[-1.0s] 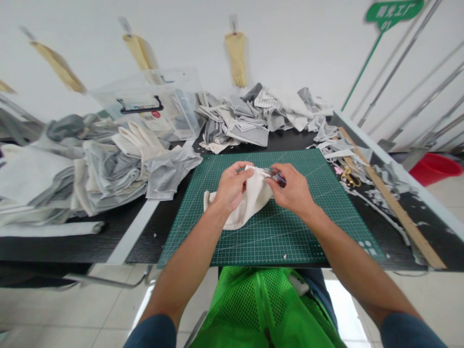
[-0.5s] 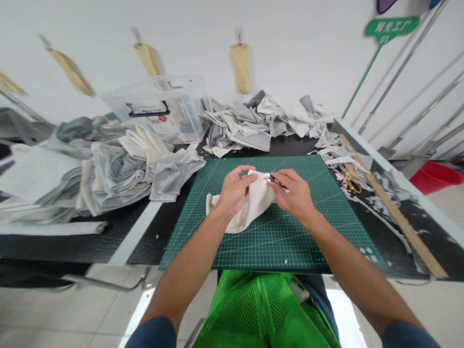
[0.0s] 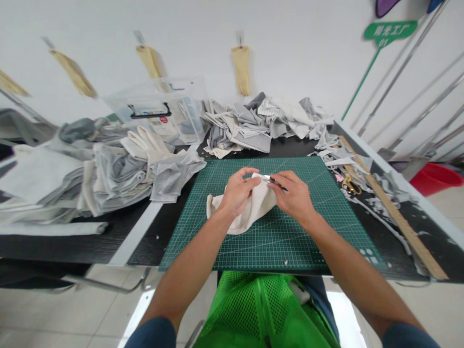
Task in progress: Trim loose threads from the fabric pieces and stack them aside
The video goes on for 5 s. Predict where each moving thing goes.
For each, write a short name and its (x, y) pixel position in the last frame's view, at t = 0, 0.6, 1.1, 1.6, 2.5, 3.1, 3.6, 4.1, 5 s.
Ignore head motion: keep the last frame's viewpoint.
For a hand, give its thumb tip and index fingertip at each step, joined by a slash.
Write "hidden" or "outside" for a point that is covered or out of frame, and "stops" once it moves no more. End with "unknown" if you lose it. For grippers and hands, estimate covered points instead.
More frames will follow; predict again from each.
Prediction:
left hand: (264, 180)/(258, 172) (265, 181)/(260, 172) (266, 181)/(261, 172) (267, 181)/(261, 178) (265, 181)/(265, 183) (268, 183)/(266, 187) (264, 183)/(263, 186) (266, 184)/(264, 186) (267, 184)/(267, 185)

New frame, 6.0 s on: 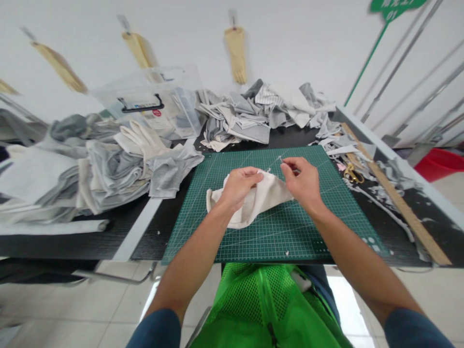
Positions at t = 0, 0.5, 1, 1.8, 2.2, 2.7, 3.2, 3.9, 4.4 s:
small black thread snips: (291, 168) (289, 169) (287, 172) (300, 164) (289, 171) (304, 165) (300, 164) (290, 174) (292, 175)
left hand: (266, 176)/(265, 177) (270, 177)/(269, 177) (269, 179)/(269, 182) (268, 178)/(266, 182) (271, 179)/(269, 181) (268, 178)/(266, 181) (265, 175)/(262, 175) (268, 175)/(260, 166) (263, 178)/(268, 177)
right hand: (282, 166)/(281, 164) (269, 175)/(269, 172) (269, 174)/(269, 169) (285, 161)/(287, 158) (273, 171)/(274, 177) (293, 157)/(293, 174) (283, 163)/(288, 157) (273, 171)/(274, 177) (273, 173)/(275, 180)

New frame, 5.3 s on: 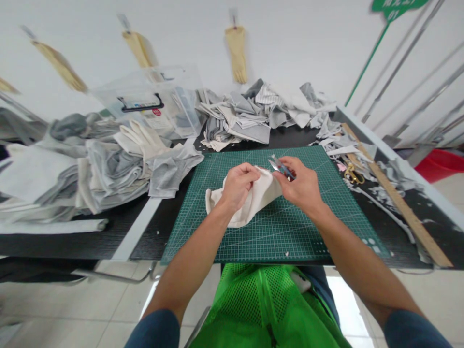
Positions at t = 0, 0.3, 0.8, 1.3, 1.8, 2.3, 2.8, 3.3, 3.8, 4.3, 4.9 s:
small black thread snips: (283, 170) (280, 174) (278, 175) (277, 175) (282, 171) (283, 177) (281, 177) (279, 180) (284, 176) stops
left hand: (261, 177)/(257, 177) (261, 175)/(256, 176) (263, 178)/(258, 178) (263, 179)/(257, 179) (260, 175)/(256, 176) (262, 172)/(256, 172) (251, 164)/(253, 162) (265, 183)/(265, 182) (252, 162)/(250, 166) (251, 163)/(254, 162) (264, 179)/(261, 179)
right hand: (276, 174)/(276, 160) (275, 177)/(270, 169) (274, 177)/(268, 171) (273, 177)/(267, 172) (276, 173)/(275, 166) (273, 180)/(271, 180) (272, 181)/(271, 178) (271, 183)/(270, 181) (277, 180)/(274, 178) stops

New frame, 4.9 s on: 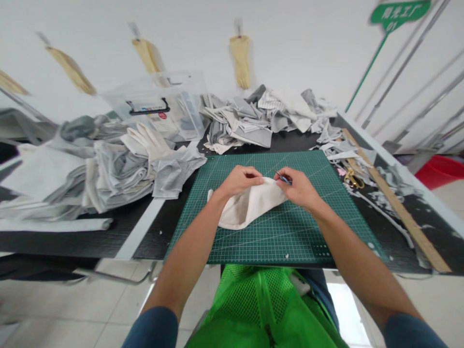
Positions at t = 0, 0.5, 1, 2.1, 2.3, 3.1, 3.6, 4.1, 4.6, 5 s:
small black thread snips: (284, 179) (284, 180) (283, 179) (285, 173) (286, 173) (282, 177) (281, 176) (291, 169) (298, 164) (305, 163)
left hand: (265, 182)/(262, 182) (251, 156)/(247, 172) (264, 175)/(263, 177) (260, 180)/(254, 176) (259, 173)/(253, 172) (266, 167)/(264, 181) (274, 184)/(269, 181) (272, 183)/(268, 179) (266, 183)/(262, 180) (272, 182)/(265, 180)
right hand: (278, 184)/(275, 182) (277, 184)/(274, 183) (277, 184)/(274, 183) (279, 181)/(276, 178) (279, 180)/(277, 179) (270, 181)/(272, 180) (270, 182)/(272, 178) (280, 168)/(282, 176) (287, 163)/(289, 173) (290, 162)/(294, 158)

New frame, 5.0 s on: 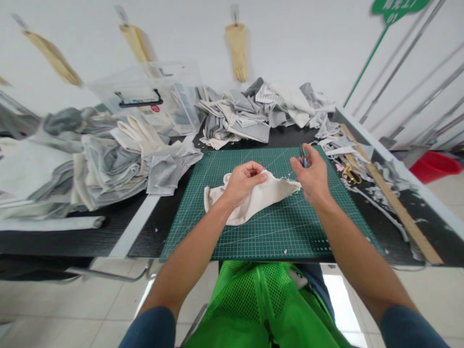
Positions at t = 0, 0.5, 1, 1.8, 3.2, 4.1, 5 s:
small black thread snips: (304, 158) (282, 174) (296, 165) (289, 170) (286, 176) (285, 177) (283, 179)
left hand: (271, 178)/(263, 175) (271, 179)/(266, 178) (272, 180)/(268, 176) (268, 185)/(274, 165) (266, 184)/(278, 164) (266, 185)/(277, 162) (266, 187)/(276, 160)
right hand: (289, 157)/(293, 153) (267, 177)/(267, 175) (279, 163)/(278, 171) (278, 175)/(278, 173) (277, 180)/(275, 177) (275, 180)/(273, 178) (274, 182)/(272, 181)

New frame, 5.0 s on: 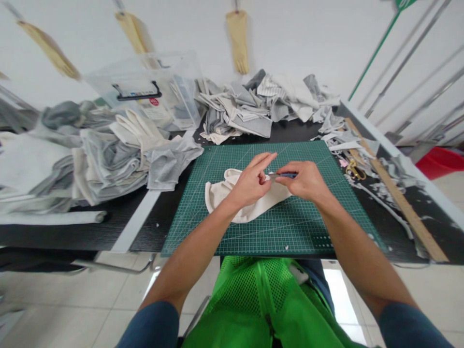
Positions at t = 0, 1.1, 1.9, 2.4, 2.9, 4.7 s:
cream fabric piece: (252, 201) (253, 200) (255, 198) (254, 195) (255, 196) (241, 200)
small black thread snips: (285, 175) (286, 174) (279, 168) (294, 164) (303, 161) hidden
left hand: (268, 182)/(279, 155) (267, 170)/(261, 145) (249, 178)/(255, 177) (241, 182)/(248, 178) (245, 173)/(248, 177) (232, 175)/(236, 174)
right hand: (276, 178)/(274, 176) (273, 181)/(275, 184) (268, 169)/(265, 168) (283, 167)/(281, 162) (287, 165)/(285, 161) unknown

